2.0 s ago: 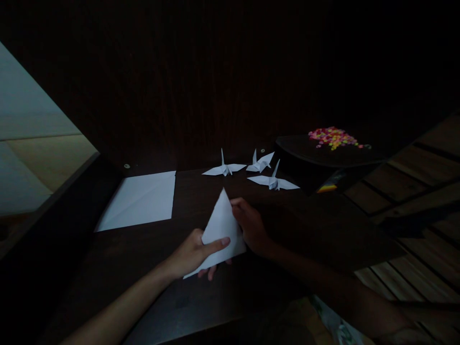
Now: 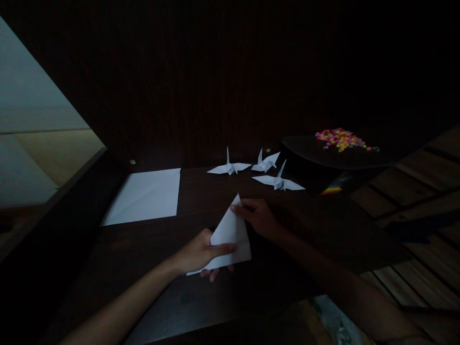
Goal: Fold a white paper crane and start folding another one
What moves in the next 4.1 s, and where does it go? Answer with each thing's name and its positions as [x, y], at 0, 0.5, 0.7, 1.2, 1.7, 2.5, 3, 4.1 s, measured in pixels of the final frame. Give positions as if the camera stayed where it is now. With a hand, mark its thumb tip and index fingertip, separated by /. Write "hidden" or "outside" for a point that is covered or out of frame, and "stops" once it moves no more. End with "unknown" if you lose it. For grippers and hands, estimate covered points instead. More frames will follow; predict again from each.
left hand: [237, 246]/[231, 268] [236, 241]/[231, 264] [235, 237]/[231, 263] [236, 239]/[228, 267] [236, 239]/[228, 267] [235, 239]/[225, 267] [236, 241]/[233, 261] [233, 237]/[232, 252]
right hand: [231, 207]/[237, 219] [233, 203]/[235, 210] [232, 204]/[235, 211] [235, 202]/[235, 207] [239, 200]/[234, 207] [237, 201]/[234, 208] [235, 201]/[234, 206] [232, 204]/[236, 208]

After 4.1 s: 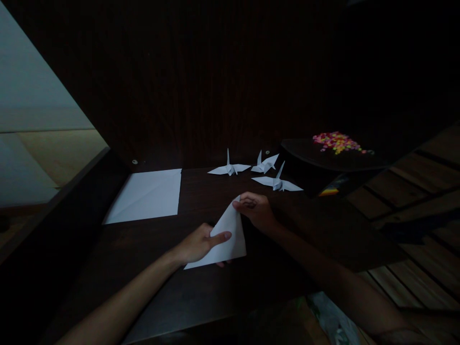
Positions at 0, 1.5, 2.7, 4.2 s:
white paper folded into a triangle: [226, 240] [222, 248] [216, 252] [214, 231]
left hand: [234, 235]/[232, 251] [226, 228]/[227, 219] [216, 227]/[221, 224] [215, 214]/[214, 206]
right hand: [233, 203]/[236, 207] [229, 207]/[232, 198] [224, 225]/[220, 222] [226, 211]/[222, 207]

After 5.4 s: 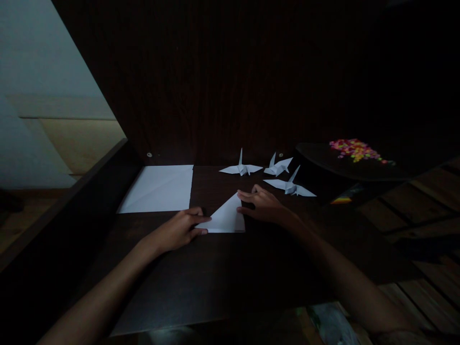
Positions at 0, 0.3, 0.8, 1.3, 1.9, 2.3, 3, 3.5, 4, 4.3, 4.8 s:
left hand: [206, 231]/[214, 223] [204, 230]/[213, 227] [208, 226]/[211, 232] [205, 231]/[213, 227] [199, 244]/[211, 227] [208, 228]/[209, 235] [214, 228]/[216, 225] [217, 228]/[219, 218] [204, 228]/[209, 227] [202, 231]/[211, 227] [207, 225]/[211, 227]
right hand: [238, 208]/[235, 196] [238, 200]/[236, 196] [237, 203]/[237, 196] [237, 207]/[237, 197] [238, 207]/[237, 195] [237, 207]/[237, 196] [241, 226]/[235, 196] [238, 224]/[237, 194] [240, 228]/[236, 196] stops

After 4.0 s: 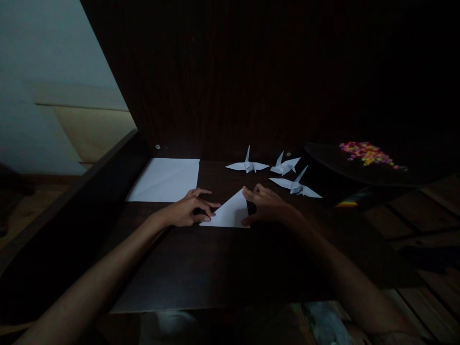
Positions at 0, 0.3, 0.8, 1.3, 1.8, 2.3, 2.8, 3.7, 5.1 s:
left hand: [209, 221]/[213, 220] [206, 224]/[215, 220] [212, 218]/[215, 221] [210, 226]/[213, 221] [221, 228]/[225, 224] [220, 229]/[224, 225] [215, 229]/[225, 220] [219, 205]/[218, 220] [215, 222]/[226, 207]
right hand: [243, 224]/[240, 193] [243, 224]/[239, 194] [243, 224]/[239, 194] [243, 225]/[239, 191] [244, 222]/[240, 199] [253, 214]/[241, 207] [256, 213]/[242, 200] [253, 198]/[249, 204] [245, 207]/[242, 206]

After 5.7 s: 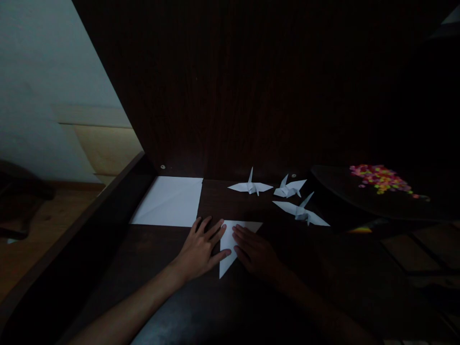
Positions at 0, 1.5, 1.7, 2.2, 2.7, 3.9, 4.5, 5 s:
white paper folded into a triangle: [229, 241] [233, 242] [234, 242] [235, 241] [233, 240] [232, 237] [233, 233] [230, 230]
left hand: [227, 253]/[228, 229] [231, 265]/[234, 229] [231, 265]/[233, 229] [228, 259]/[231, 232] [229, 259]/[225, 227] [226, 261]/[230, 259] [228, 247]/[230, 222] [227, 249]/[230, 217]
right hand: [238, 249]/[230, 236] [237, 246]/[241, 222] [236, 246]/[246, 221] [240, 239]/[261, 221] [244, 238]/[245, 218] [239, 238]/[256, 216] [253, 230]/[249, 214] [249, 230]/[250, 214]

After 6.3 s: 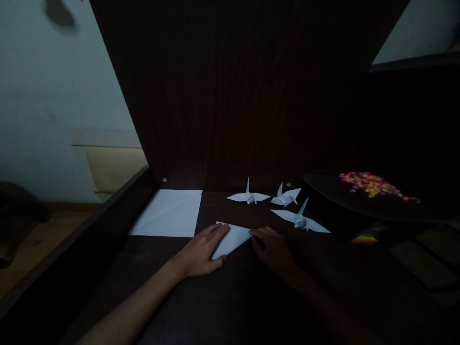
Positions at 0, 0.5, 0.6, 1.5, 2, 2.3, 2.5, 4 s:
right hand: [255, 238]/[248, 234] [256, 235]/[249, 230] [256, 235]/[249, 230] [254, 237]/[246, 230] [251, 236]/[244, 232] [254, 237]/[242, 237] stops

